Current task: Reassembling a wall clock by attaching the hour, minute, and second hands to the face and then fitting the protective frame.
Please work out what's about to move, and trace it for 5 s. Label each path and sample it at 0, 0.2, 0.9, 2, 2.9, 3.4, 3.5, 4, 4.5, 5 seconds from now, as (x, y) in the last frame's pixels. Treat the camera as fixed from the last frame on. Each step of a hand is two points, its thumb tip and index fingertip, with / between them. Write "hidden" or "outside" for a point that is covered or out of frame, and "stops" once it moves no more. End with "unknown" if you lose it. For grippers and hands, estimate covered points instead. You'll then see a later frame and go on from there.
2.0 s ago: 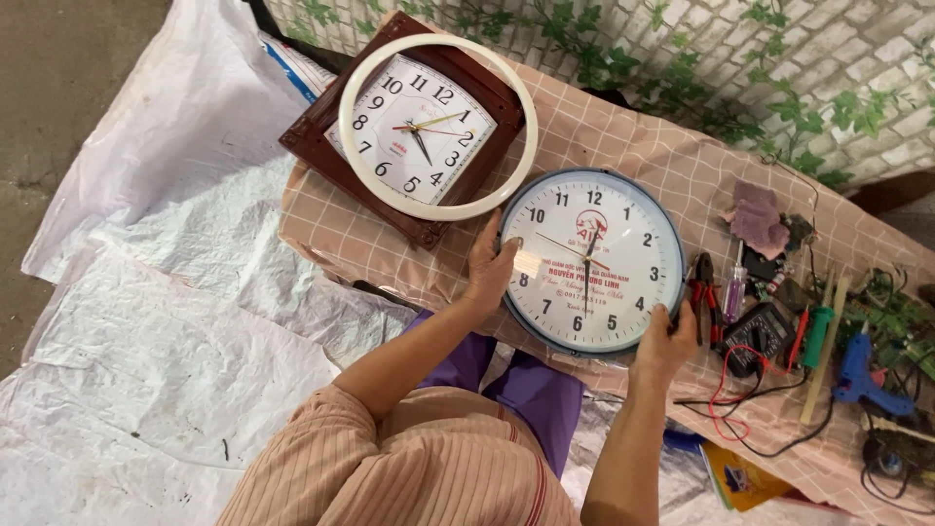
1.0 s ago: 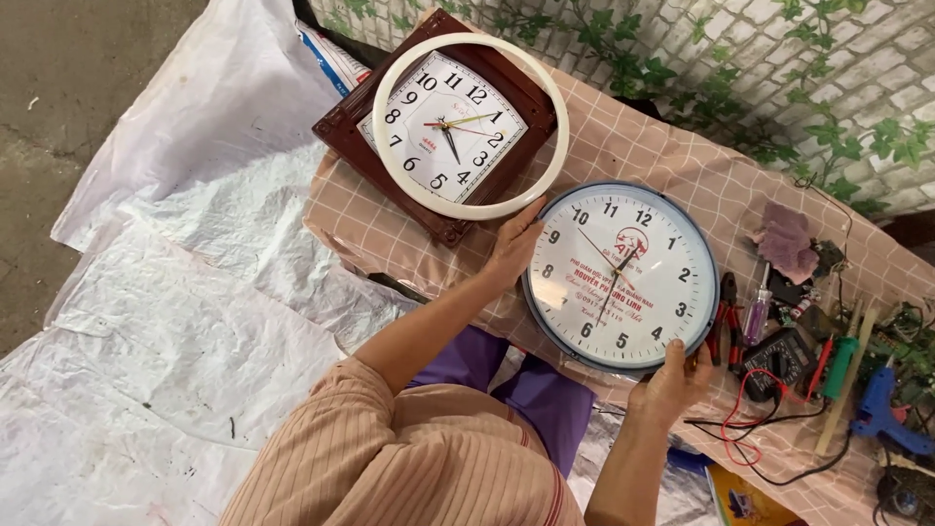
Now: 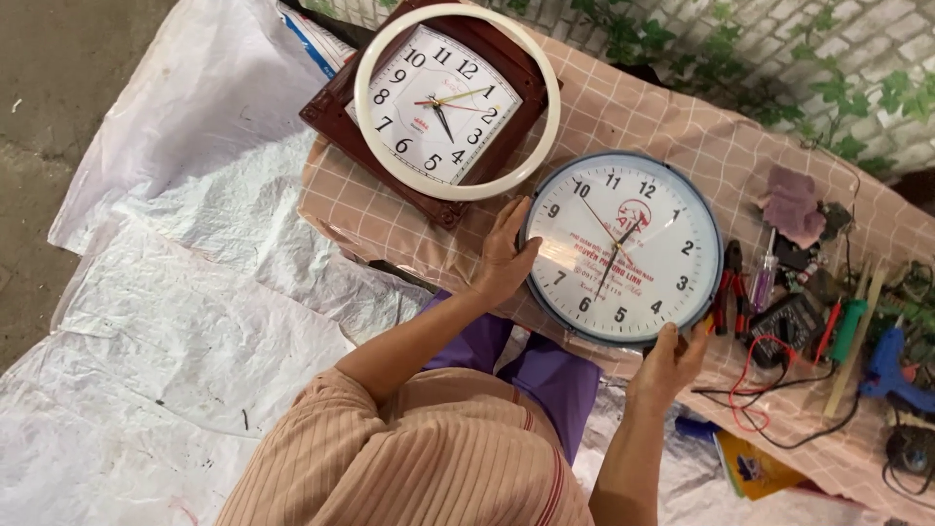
round blue-rimmed wall clock: (621, 248) (619, 248) (621, 251) (659, 215) (624, 216) stops
left hand: (536, 239)/(527, 197) (534, 244)/(526, 201) (539, 250)/(520, 210) (507, 232)/(512, 226) (499, 236)/(499, 235) (509, 222)/(501, 236) (515, 226)/(511, 227) (562, 302)/(560, 306) (481, 221)/(478, 194) (376, 108)/(346, 86)
right hand: (672, 324)/(704, 322) (683, 332)/(702, 326) (665, 306)/(671, 301) (695, 272)/(701, 280) (653, 280)/(674, 279) (642, 318)/(688, 315) (648, 315)/(674, 306) (564, 309)/(569, 294) (600, 312)/(597, 307) (588, 317)/(587, 313)

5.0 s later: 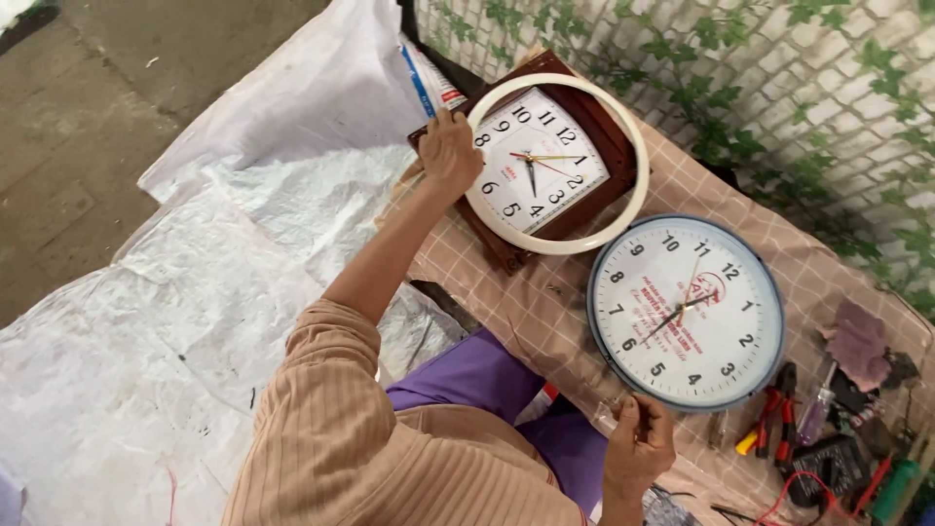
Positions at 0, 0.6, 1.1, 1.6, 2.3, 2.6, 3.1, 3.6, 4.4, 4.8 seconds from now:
cream ring-shaped clock frame: (554, 164) (583, 146) (687, 158) (662, 165) (676, 214) (707, 274) (717, 340) (689, 318) (685, 312) (686, 310)
left hand: (478, 150)/(458, 125) (479, 147)/(481, 135) (611, 246)/(625, 243) (636, 287)/(653, 288) (638, 322)/(654, 323) (642, 351)/(637, 366) (622, 275)/(634, 263) (620, 265)/(607, 242) (613, 259)/(602, 239) (612, 255)/(609, 242)
right hand: (634, 401)/(633, 397) (634, 400)/(633, 395) (652, 415)/(653, 409) (664, 432)/(665, 424) (712, 449)/(710, 441) (787, 483)/(790, 482) (793, 463)/(788, 469) (762, 410)/(768, 413) (752, 402)/(756, 405) (751, 403)/(756, 405)

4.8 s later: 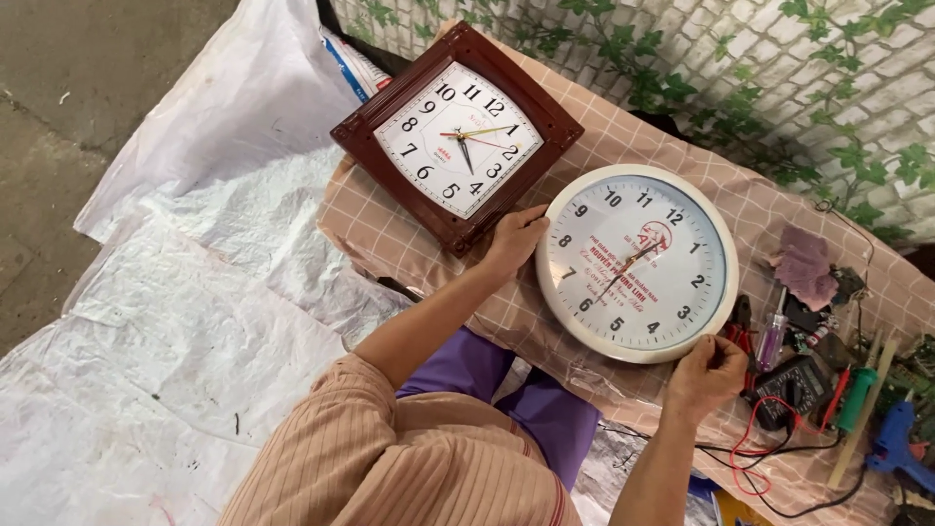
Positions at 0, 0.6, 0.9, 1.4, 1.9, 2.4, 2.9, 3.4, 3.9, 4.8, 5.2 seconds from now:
left hand: (552, 220)/(550, 209) (558, 231)/(548, 207) (556, 231)/(548, 205) (585, 249)/(582, 205) (607, 357)/(633, 342) (619, 369)/(643, 352) (574, 270)/(556, 225) (501, 264)/(503, 260) (506, 249)/(499, 256) (524, 255)/(523, 226) (577, 211)/(555, 181)
right hand: (709, 342)/(714, 343) (703, 341)/(709, 343) (700, 344)/(707, 344) (713, 370)/(718, 373) (688, 380)/(695, 379) (680, 386)/(681, 384) (679, 386)/(682, 382) (579, 354)/(581, 351) (523, 299)/(523, 293) (573, 289)/(599, 290) (668, 355)/(702, 357)

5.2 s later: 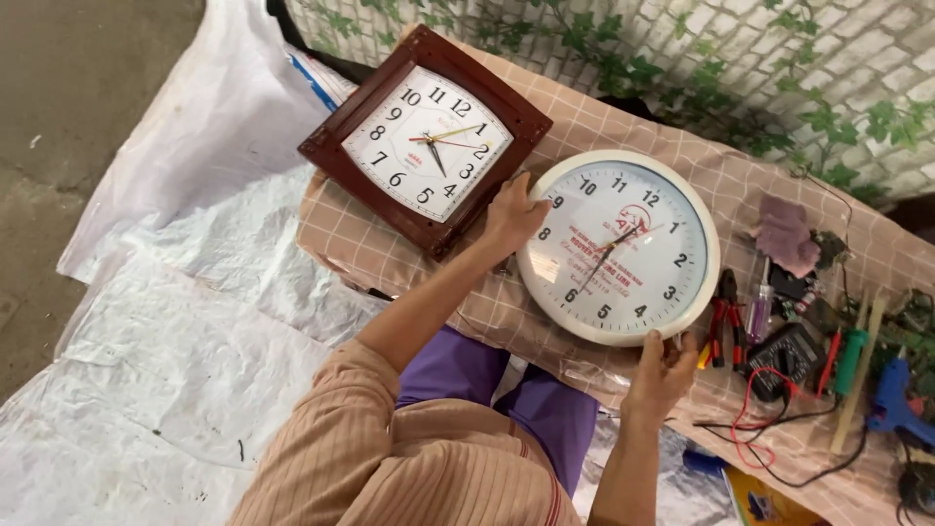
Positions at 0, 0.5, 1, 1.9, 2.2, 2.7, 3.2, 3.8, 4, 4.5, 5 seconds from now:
round blue-rimmed wall clock: (617, 247) (616, 248) (620, 250) (634, 268) (631, 273) (637, 276) (655, 283) (645, 273) (652, 275) (670, 276) (647, 278)
cream ring-shaped clock frame: (617, 247) (616, 248) (620, 250) (634, 268) (631, 273) (637, 276) (655, 283) (645, 273) (652, 275) (670, 276) (647, 278)
left hand: (553, 203)/(529, 175) (554, 204)/(540, 190) (563, 210)/(547, 195) (580, 199)/(559, 210) (585, 199)/(567, 214) (588, 196)/(579, 214) (615, 232)/(598, 237) (593, 230)/(580, 227) (601, 223)/(586, 220) (595, 323)/(640, 299) (597, 302)/(605, 297)
right hand: (656, 336)/(690, 335) (663, 315)/(678, 310) (671, 314)/(673, 316) (688, 329)/(698, 322) (690, 332)/(690, 326) (691, 335)/(694, 331) (707, 344)/(712, 341) (683, 331)/(692, 326) (689, 337)/(701, 329) (711, 340)/(719, 334) (688, 337)/(692, 331)

